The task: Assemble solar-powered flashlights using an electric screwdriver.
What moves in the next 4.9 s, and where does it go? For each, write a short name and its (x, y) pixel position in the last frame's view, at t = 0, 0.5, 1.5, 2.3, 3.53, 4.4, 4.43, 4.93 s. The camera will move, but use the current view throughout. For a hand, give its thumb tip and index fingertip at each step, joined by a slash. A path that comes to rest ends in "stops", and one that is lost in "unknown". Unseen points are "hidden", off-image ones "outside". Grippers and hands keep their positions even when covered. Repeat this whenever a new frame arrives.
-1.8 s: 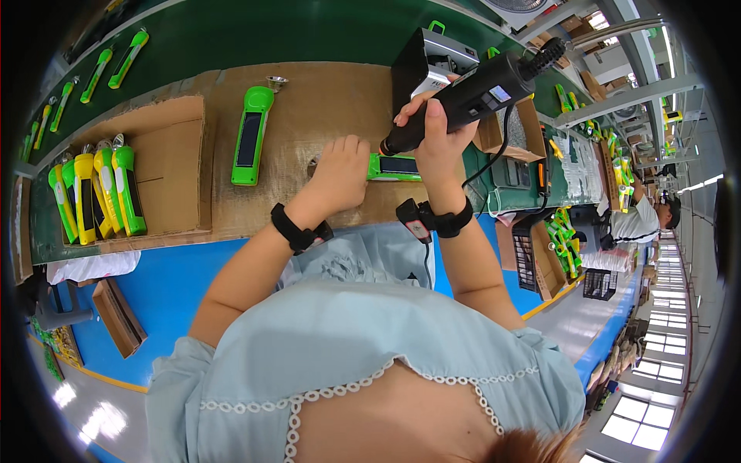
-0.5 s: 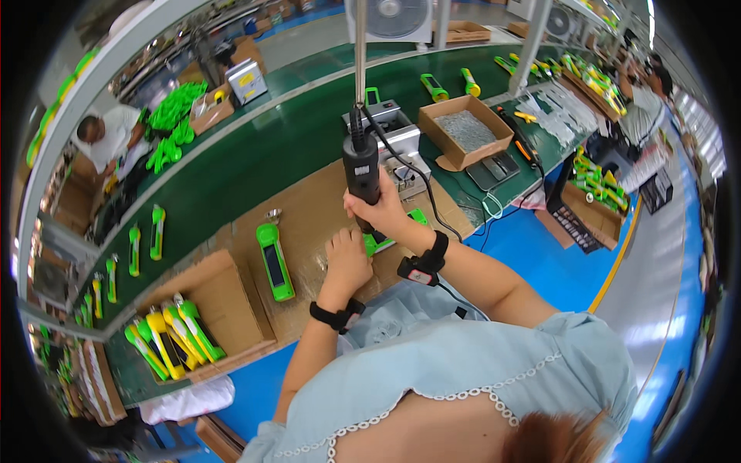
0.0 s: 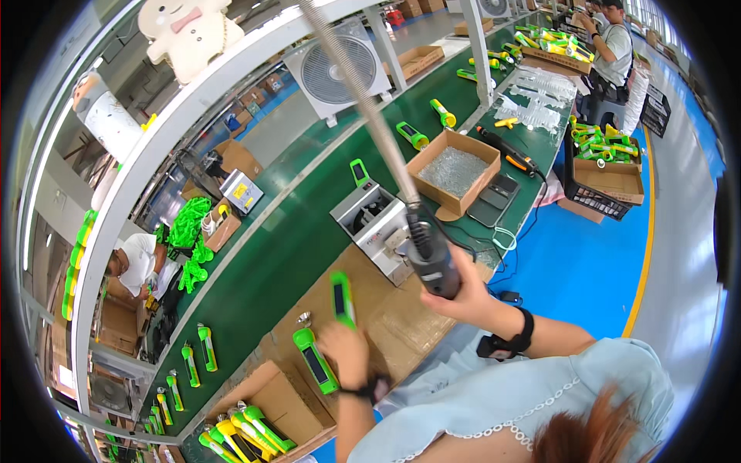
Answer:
black electric screwdriver: (432, 260) (439, 259) (392, 203) (411, 257) (420, 254) (414, 247) (415, 248) (408, 263)
green solar flashlight: (343, 303) (311, 242) stops
green solar flashlight: (315, 360) (311, 354) (380, 328) (381, 329) (378, 328) (375, 324) (375, 324) (381, 332)
left hand: (365, 324)/(332, 321) (337, 354)/(315, 350) (399, 329)/(378, 320) (403, 331)/(381, 320) (403, 331)/(380, 319) (398, 327)/(379, 316) (398, 327)/(379, 316) (409, 331)/(385, 321)
right hand: (419, 300)/(428, 248) (426, 289)/(432, 244) (374, 234)/(383, 210) (386, 285)/(391, 257) (391, 284)/(391, 249) (384, 277)/(386, 237) (385, 278)/(386, 239) (387, 294)/(383, 269)

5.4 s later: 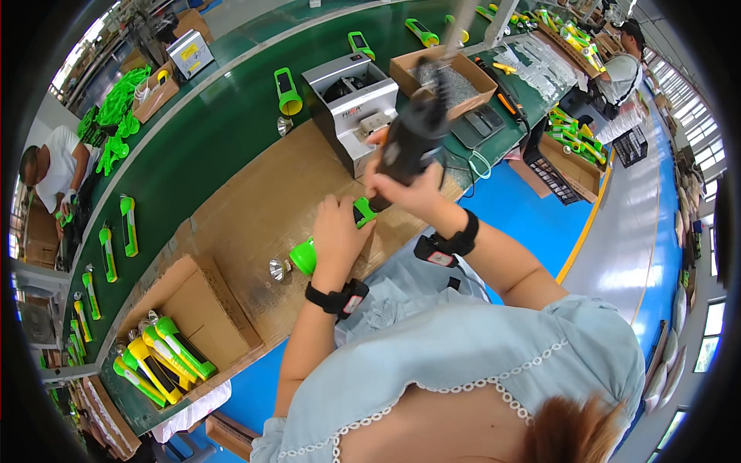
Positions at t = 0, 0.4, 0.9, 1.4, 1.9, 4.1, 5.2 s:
black electric screwdriver: (409, 145) (415, 60) (416, 106) (415, 59) (415, 102) (385, 142) (421, 129)
green solar flashlight: (333, 234) (337, 236) (339, 239) (340, 241) (340, 239) (339, 238) (342, 249)
left hand: (371, 222)/(354, 202) (376, 224)/(362, 204) (380, 225)/(367, 206) (380, 227)/(367, 209) (380, 227)/(367, 207) (381, 225)/(365, 208) (385, 238)/(372, 211)
right hand: (369, 179)/(374, 136) (392, 55)/(404, 35) (386, 117)/(394, 84) (392, 59)/(401, 37) (381, 110)/(393, 84) (353, 180)/(358, 148) (425, 87)/(431, 88)

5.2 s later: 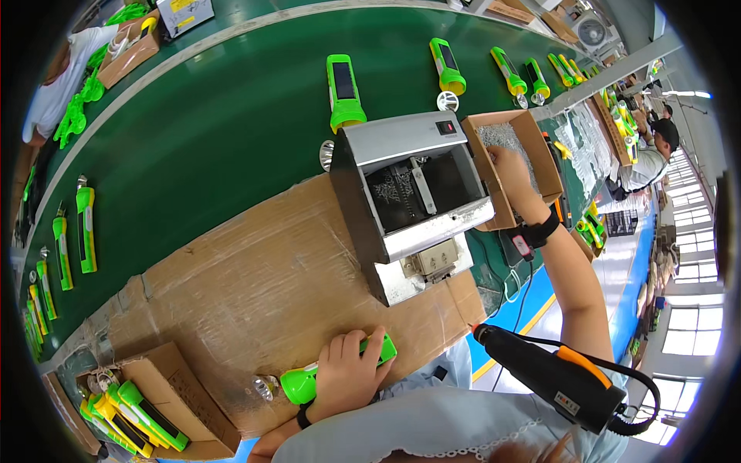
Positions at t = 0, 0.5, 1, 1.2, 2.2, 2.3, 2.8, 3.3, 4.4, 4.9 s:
black electric screwdriver: (550, 376) (550, 376) (550, 376) (550, 376) (550, 376) (550, 376) (550, 376) (550, 376) (578, 247) (550, 228)
green solar flashlight: (339, 367) (339, 367) (341, 364) (340, 363) (338, 353) (338, 353) (335, 360) (342, 369) (331, 361) (356, 356)
handful of small silver screws: hidden (555, 160) (445, 142) (424, 145) hidden hidden hidden hidden hidden hidden
left hand: (390, 359)/(382, 331) (387, 359)/(380, 331) (389, 356)/(381, 329) (389, 357)/(382, 330) (387, 352)/(378, 325) (388, 349)/(380, 325) (382, 349)/(376, 331) (382, 358)/(382, 343) (323, 378)/(307, 358) (349, 370)/(335, 350)
right hand: (481, 155)/(483, 154) (566, 134)/(560, 144) (433, 98)/(428, 125) (395, 141)/(406, 136) (418, 133)/(394, 127) (439, 141)/(428, 137) (415, 127)/(401, 121) (606, 378)/(591, 361) (561, 285)/(587, 255) (526, 280)/(568, 214)

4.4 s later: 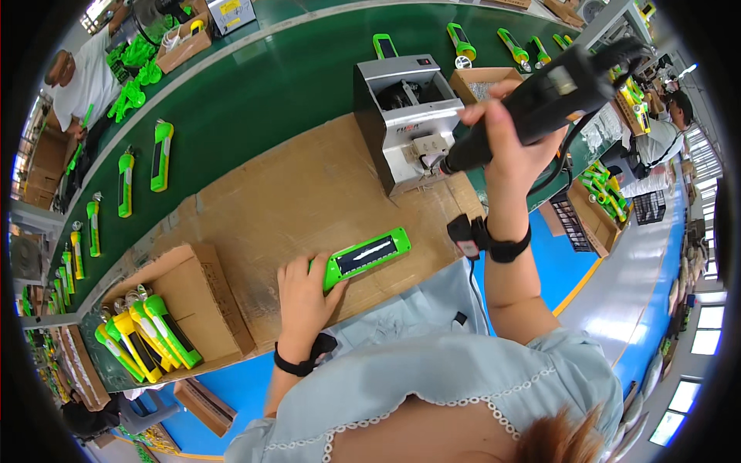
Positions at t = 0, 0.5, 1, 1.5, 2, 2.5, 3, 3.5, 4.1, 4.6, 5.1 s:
black electric screwdriver: (527, 112) (495, 105) (518, 133) (449, 237) (426, 255) (416, 244) (426, 244) (409, 190) (452, 209) (502, 96) (484, 153)
green solar flashlight: (351, 262) (373, 256) (384, 251) (378, 260) (377, 264) (377, 263) (378, 259) (377, 256) (379, 248) stops
left hand: (342, 282)/(329, 255) (367, 275)/(355, 247) (375, 271)/(362, 246) (379, 277)/(367, 250) (379, 279)/(369, 254) (377, 276)/(369, 252) (379, 275)/(365, 248) (380, 265)/(363, 238) (378, 266)/(360, 243) (365, 272)/(356, 241) (351, 272)/(351, 243)
right hand: (488, 101)/(508, 88) (464, 105)/(487, 71) (527, 136)/(527, 101) (406, 224)/(437, 167) (392, 238)/(413, 190) (374, 230)/(397, 186) (385, 228)/(413, 183) (344, 221)/(360, 193) (389, 210)/(415, 151) (464, 82)/(491, 69) (440, 146)/(461, 115)

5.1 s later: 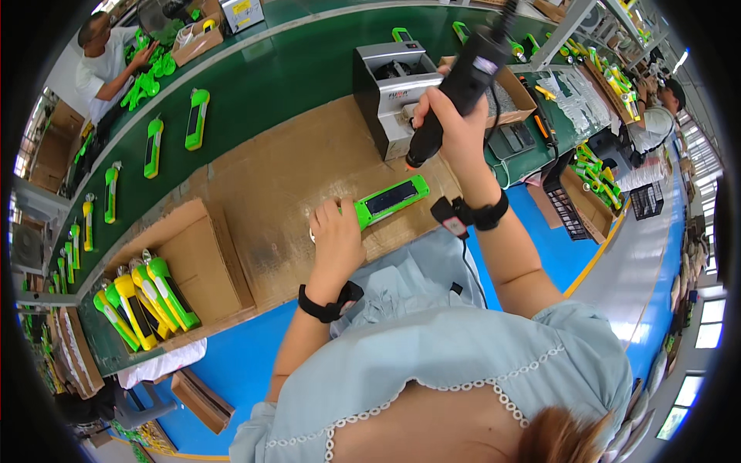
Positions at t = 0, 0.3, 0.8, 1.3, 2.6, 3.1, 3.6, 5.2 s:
black electric screwdriver: (457, 95) (450, 153) (432, 156) (427, 156) (431, 158) (426, 160) (409, 172) (512, 157)
green solar flashlight: (376, 206) (366, 210) (362, 214) (361, 214) (360, 212) (360, 213) (367, 214) (323, 80)
green solar flashlight: (153, 147) (153, 147) (153, 147) (153, 147) (153, 147) (153, 147) (153, 147) (169, 130)
left hand: (350, 232)/(350, 201) (355, 226)/(352, 197) (359, 229)/(353, 197) (358, 229)/(354, 198) (364, 225)/(359, 197) (364, 229)/(359, 197) (368, 229)/(361, 202) (194, 139)/(173, 145)
right hand: (423, 93)/(438, 72) (411, 165)/(422, 123) (396, 169)/(406, 127) (394, 168)/(405, 126) (403, 171)/(413, 126) (391, 173)/(404, 130) (370, 188)/(384, 146) (476, 156)/(503, 131)

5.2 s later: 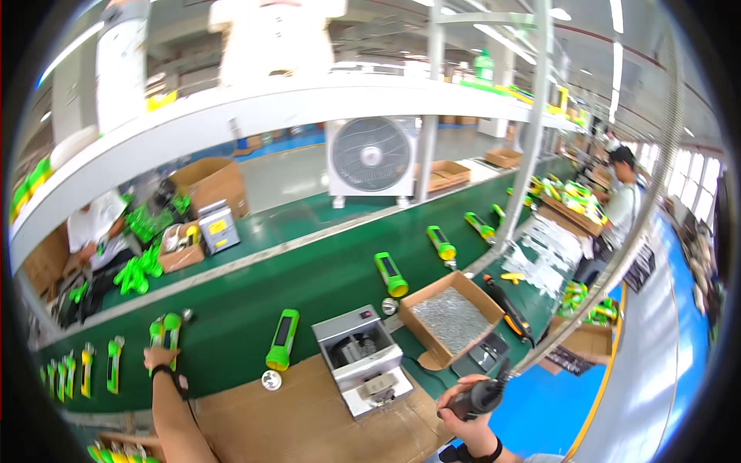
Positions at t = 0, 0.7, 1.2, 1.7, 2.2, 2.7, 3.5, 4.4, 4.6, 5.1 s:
black electric screwdriver: (472, 402) (469, 368) (400, 342) (464, 429) (439, 430) (438, 433) (427, 430) (432, 439) (431, 446) (410, 337)
green solar flashlight: (171, 338) (279, 435) outside outside outside outside outside outside outside outside
green solar flashlight: (156, 340) (252, 436) outside stops
left hand: (180, 354)/(161, 351) (290, 441)/(256, 437) outside (372, 458)/(354, 443) (377, 459)/(358, 441) (366, 454)/(355, 436) (367, 453)/(356, 439) (398, 459)/(384, 448) (399, 460)/(385, 448) (390, 458)/(376, 446)
right hand: (436, 412)/(461, 379) (430, 389)/(450, 356) (373, 347)/(390, 329) (433, 446)/(443, 400) (411, 445)/(421, 406) (418, 448)/(428, 400) (405, 446)/(414, 402) (406, 453)/(413, 415) (424, 455)/(428, 407) (383, 344)/(402, 322)

